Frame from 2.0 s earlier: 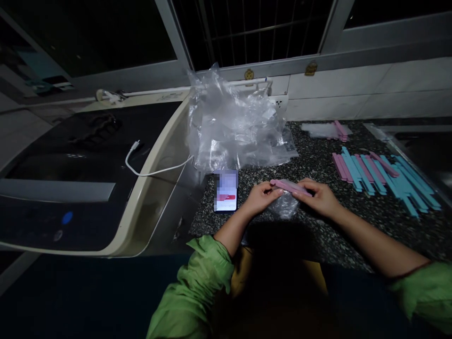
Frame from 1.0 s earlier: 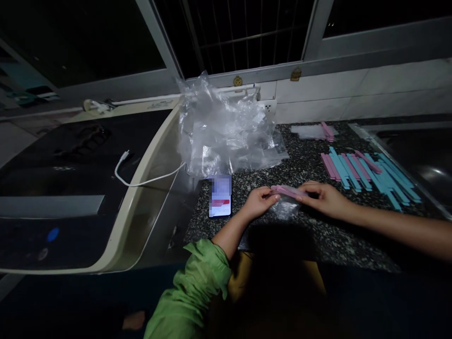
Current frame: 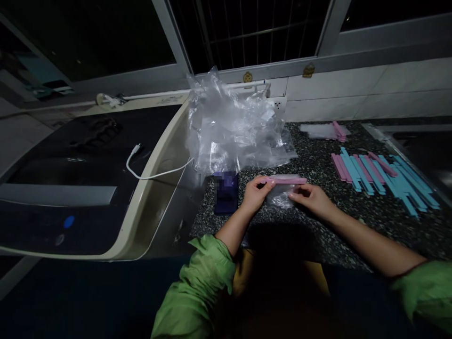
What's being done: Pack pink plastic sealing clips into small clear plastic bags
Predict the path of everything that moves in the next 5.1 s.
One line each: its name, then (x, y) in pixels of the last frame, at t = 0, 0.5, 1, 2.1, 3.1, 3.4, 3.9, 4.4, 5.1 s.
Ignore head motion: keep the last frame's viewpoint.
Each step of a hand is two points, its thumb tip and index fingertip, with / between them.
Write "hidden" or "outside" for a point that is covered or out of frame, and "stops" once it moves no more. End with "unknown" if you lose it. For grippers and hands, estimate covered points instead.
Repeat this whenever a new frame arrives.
pink sealing clip: (287, 180) (267, 180) (281, 185) (317, 152) (331, 126) stops
small folded clear plastic bag: (282, 195) (269, 195) (281, 200) (309, 161) (320, 130) stops
clear plastic bag: hidden hidden hidden hidden hidden hidden hidden (272, 144) (281, 141)
left hand: (277, 181)/(274, 185) (260, 181)/(259, 184) (273, 185)/(270, 187) (317, 163)/(310, 158) (327, 138)/(319, 122) (326, 140)/(318, 125) (315, 162)/(322, 158) (266, 159)/(257, 144) (271, 163)/(267, 151)
right hand: (287, 193)/(288, 192) (274, 195)/(278, 198) (300, 192)/(298, 185) (328, 160)/(333, 163) (333, 132)/(340, 133) (331, 133)/(339, 135) (290, 136)/(289, 132) (280, 136)/(278, 138) (302, 146)/(301, 146)

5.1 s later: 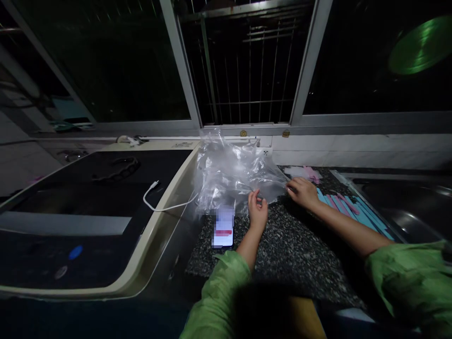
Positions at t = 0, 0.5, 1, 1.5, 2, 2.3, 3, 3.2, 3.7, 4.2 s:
clear plastic bag: (270, 182) (284, 193) (293, 209) (292, 213) (290, 217) (289, 217) (287, 221) (288, 223) (284, 229) (288, 221)
bunch of clear plastic bags: (231, 174) (231, 174) (230, 167) (229, 164) (234, 167) (232, 166) (236, 171) (236, 171) (235, 173) (238, 150)
left hand: (262, 199)/(259, 189) (257, 210)/(258, 200) (241, 175)/(240, 177) (233, 173)/(238, 163) (227, 204)/(224, 191) (220, 197)/(223, 191) (278, 250)/(270, 227) (282, 253)/(273, 228) (234, 180)/(236, 176) (224, 131)/(224, 130)
right hand: (286, 187)/(285, 187) (308, 192)/(306, 191) (321, 214)/(316, 215) (319, 219)/(314, 220) (316, 226)/(312, 227) (314, 225)/(312, 226) (312, 230)/(311, 231) (311, 233)/(310, 234) (316, 242)/(314, 243) (319, 238)/(314, 239)

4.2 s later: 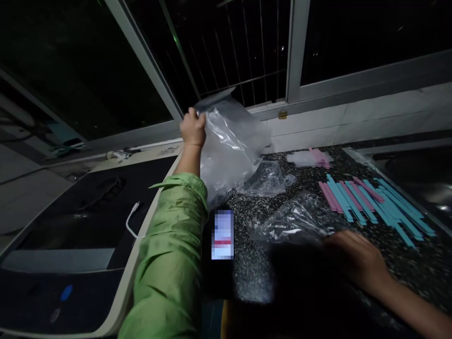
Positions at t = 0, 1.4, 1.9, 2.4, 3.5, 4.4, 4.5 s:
clear plastic bag: (293, 224) (300, 236) (292, 226) (293, 228) (302, 259) (323, 253) (321, 251)
bunch of clear plastic bags: (227, 146) (209, 135) (215, 150) (221, 164) (219, 172) stops
left hand: (206, 128)/(207, 125) (180, 126)/(172, 105) unknown
right hand: (332, 244)/(326, 245) (337, 250)/(330, 250) (329, 243)/(323, 244) (326, 243)/(321, 245) (344, 269)/(340, 266) (319, 203)/(319, 203) (318, 204)/(318, 203)

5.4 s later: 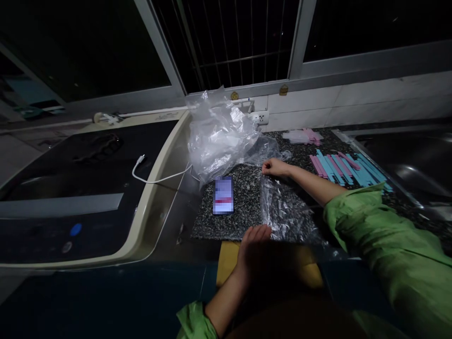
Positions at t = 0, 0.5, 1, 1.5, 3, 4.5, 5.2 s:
clear plastic bag: (288, 209) (281, 205) (281, 206) (279, 205) (272, 181) (274, 185) (272, 189)
left hand: (270, 246)/(271, 230) (268, 246)/(271, 227) (244, 234)/(254, 225) (251, 247)/(259, 245) (244, 174)/(240, 172) (264, 204)/(265, 207) (260, 208)/(264, 209)
right hand: (261, 173)/(263, 174) (293, 169)/(292, 167) (309, 180)/(307, 181) (349, 238)/(336, 235) (291, 174)/(293, 177) (306, 181)/(309, 184) (307, 186)/(309, 189)

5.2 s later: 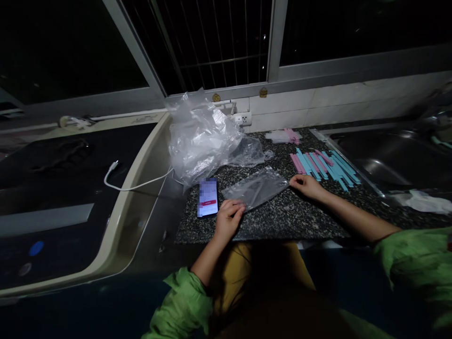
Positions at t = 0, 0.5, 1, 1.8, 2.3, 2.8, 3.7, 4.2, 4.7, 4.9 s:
clear plastic bag: (256, 188) (255, 202) (256, 209) (262, 209) (262, 208) (269, 212) (266, 196) (258, 193) stops
left hand: (244, 208)/(248, 209) (257, 233)/(257, 236) (262, 260)/(259, 247) (264, 250)/(264, 253) (275, 226)/(278, 214) (240, 230)/(250, 208) (250, 200)/(250, 207) (243, 197)/(240, 191) (260, 216)/(261, 209) (260, 218)/(261, 211)
right hand: (288, 183)/(290, 187) (289, 188)/(286, 190) (281, 188)/(277, 188) (292, 228)/(283, 221) (286, 238)/(280, 238) (298, 228)/(294, 229) (283, 203)/(283, 206) (280, 196)/(284, 201) (279, 196)/(283, 199) (276, 197)/(279, 198)

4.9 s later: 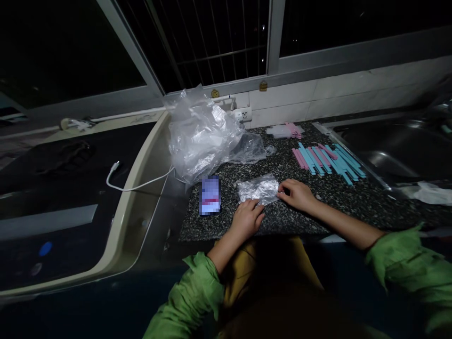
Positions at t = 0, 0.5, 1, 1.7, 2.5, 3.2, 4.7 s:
clear plastic bag: (258, 190) (261, 190) (263, 195) (263, 203) (255, 199) (252, 195) (248, 194)
left hand: (262, 214)/(263, 207) (256, 210)/(258, 205) (268, 206)/(268, 206) (257, 215)/(258, 216) (242, 209)/(227, 190) (242, 208)/(243, 213) (247, 210)/(245, 204)
right hand: (278, 193)/(281, 194) (283, 197)/(286, 198) (280, 210)/(282, 207) (285, 210)/(283, 211) (273, 202)/(271, 205) (264, 195)/(272, 199) (252, 207)/(254, 206)

